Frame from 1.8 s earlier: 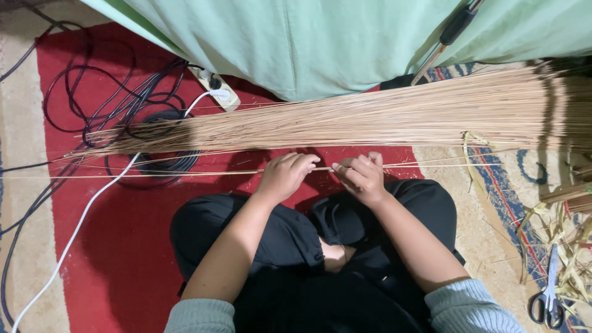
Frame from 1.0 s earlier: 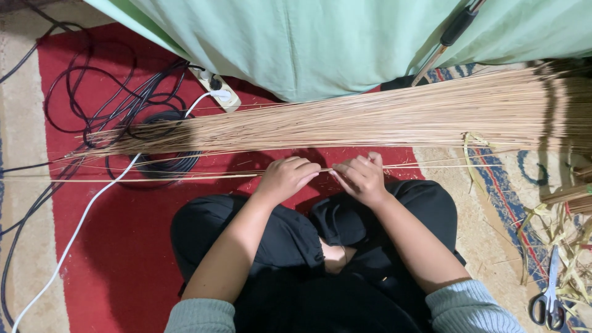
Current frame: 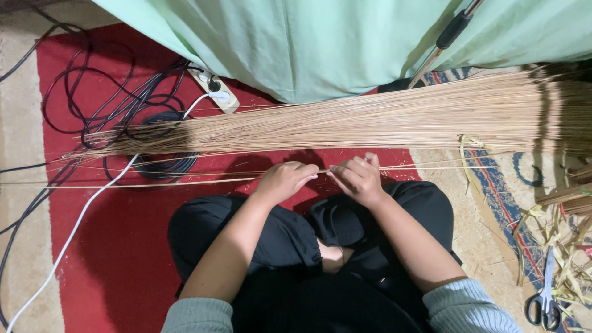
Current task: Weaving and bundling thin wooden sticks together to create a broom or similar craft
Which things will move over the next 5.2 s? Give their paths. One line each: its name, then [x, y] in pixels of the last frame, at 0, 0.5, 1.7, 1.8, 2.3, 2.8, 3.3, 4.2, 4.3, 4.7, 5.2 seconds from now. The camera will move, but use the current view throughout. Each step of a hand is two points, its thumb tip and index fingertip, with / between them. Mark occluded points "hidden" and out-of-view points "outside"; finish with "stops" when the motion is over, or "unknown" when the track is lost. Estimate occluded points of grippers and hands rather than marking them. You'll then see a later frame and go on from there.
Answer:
thin wooden stick: [213, 181] [212, 182] [212, 182] [212, 180] [213, 169] [211, 155] [214, 157] [212, 165] [212, 175] [211, 171] [211, 168]
left hand: [314, 178]/[317, 172] [313, 178]/[316, 171] [314, 176]/[317, 171] [314, 175]/[317, 168] [304, 163]/[303, 162] [300, 162]/[300, 159] [307, 162]/[307, 160] [313, 166]/[316, 165] [317, 168]/[317, 167] [317, 167]/[310, 173] [319, 167]/[311, 170]
right hand: [330, 172]/[331, 170] [331, 172]/[332, 170] [330, 170]/[332, 169] [330, 170]/[332, 169] [341, 164]/[341, 155] [345, 166]/[344, 160] [341, 163]/[337, 161] [335, 167]/[332, 165] [331, 169]/[331, 168] stops

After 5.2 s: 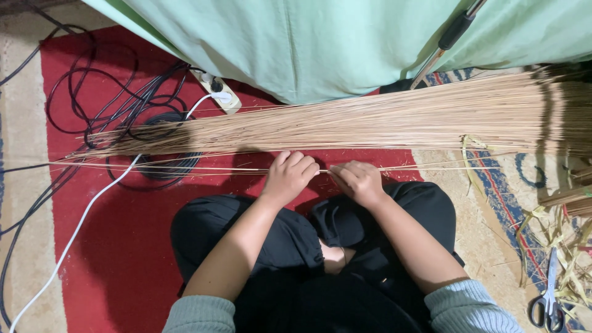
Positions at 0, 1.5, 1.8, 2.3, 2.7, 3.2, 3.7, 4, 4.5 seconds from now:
left hand: [320, 167]/[313, 170] [311, 166]/[305, 169] [310, 167]/[308, 165] [311, 173]/[308, 166] [315, 175]/[303, 170] [314, 176]/[298, 174] [310, 174]/[300, 175] [311, 175]/[300, 174] [314, 171]/[317, 166]

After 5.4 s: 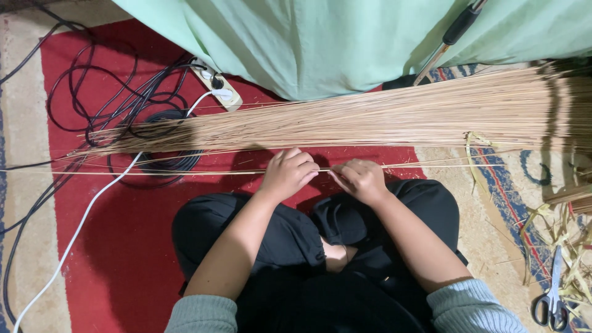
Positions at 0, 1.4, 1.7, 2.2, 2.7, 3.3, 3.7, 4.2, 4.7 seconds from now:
thin wooden stick: [213, 174] [216, 169] [216, 168] [213, 156] [214, 165] [214, 147] [214, 153] [219, 163] [219, 167]
left hand: [316, 172]/[314, 170] [306, 165]/[305, 171] [307, 164]/[306, 171] [311, 163]/[306, 165] [312, 167]/[310, 169] [315, 166]/[310, 164] [318, 171]/[315, 160] [314, 169]/[309, 169] [310, 174]/[306, 171]

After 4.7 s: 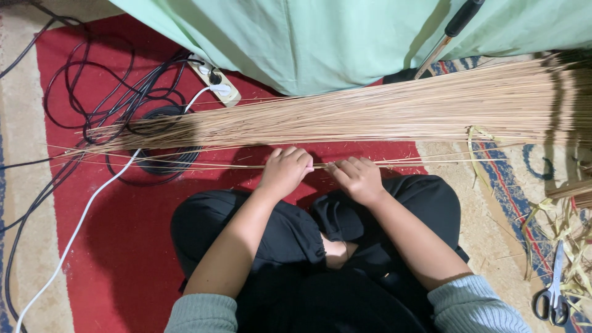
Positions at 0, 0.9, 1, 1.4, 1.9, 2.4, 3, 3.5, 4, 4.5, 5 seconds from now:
thin wooden stick: [217, 165] [217, 162] [217, 160] [216, 154] [217, 151] [218, 161] [217, 157] [217, 159] [216, 161] [216, 149] [217, 153]
left hand: [310, 171]/[305, 167] [311, 166]/[306, 164] [313, 163]/[308, 163] [313, 159]/[308, 161] [314, 167]/[312, 157] [310, 169]/[308, 165] [313, 163]/[307, 163] [313, 168]/[311, 161] [315, 164]/[309, 165] stops

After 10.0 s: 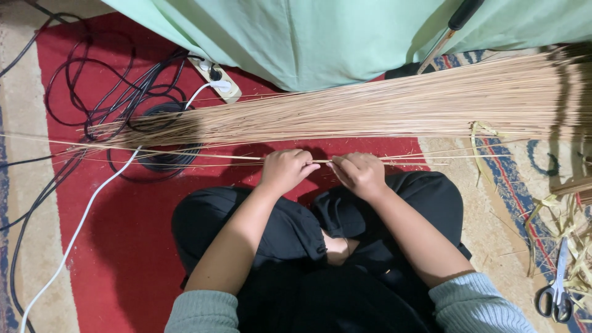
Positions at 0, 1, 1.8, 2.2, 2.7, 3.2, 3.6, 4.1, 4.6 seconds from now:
thin wooden stick: [217, 155] [217, 155] [215, 149] [230, 140] [237, 144] [232, 164] [249, 167] [242, 165] [254, 172]
left hand: [315, 169]/[306, 165] [315, 163]/[308, 161] [312, 153]/[310, 152] [308, 150]/[304, 149] [214, 149]/[216, 146] [66, 222]/[64, 219] [215, 156]/[210, 142] [285, 161]/[288, 163] [294, 146]/[295, 144]
right hand: [336, 164]/[335, 160] [335, 164]/[334, 160] [348, 157]/[348, 146] [349, 159]/[348, 149] [356, 152]/[356, 148] [361, 146]/[365, 144] [342, 162]/[338, 157] [356, 160]/[350, 156] [352, 145]/[351, 139]

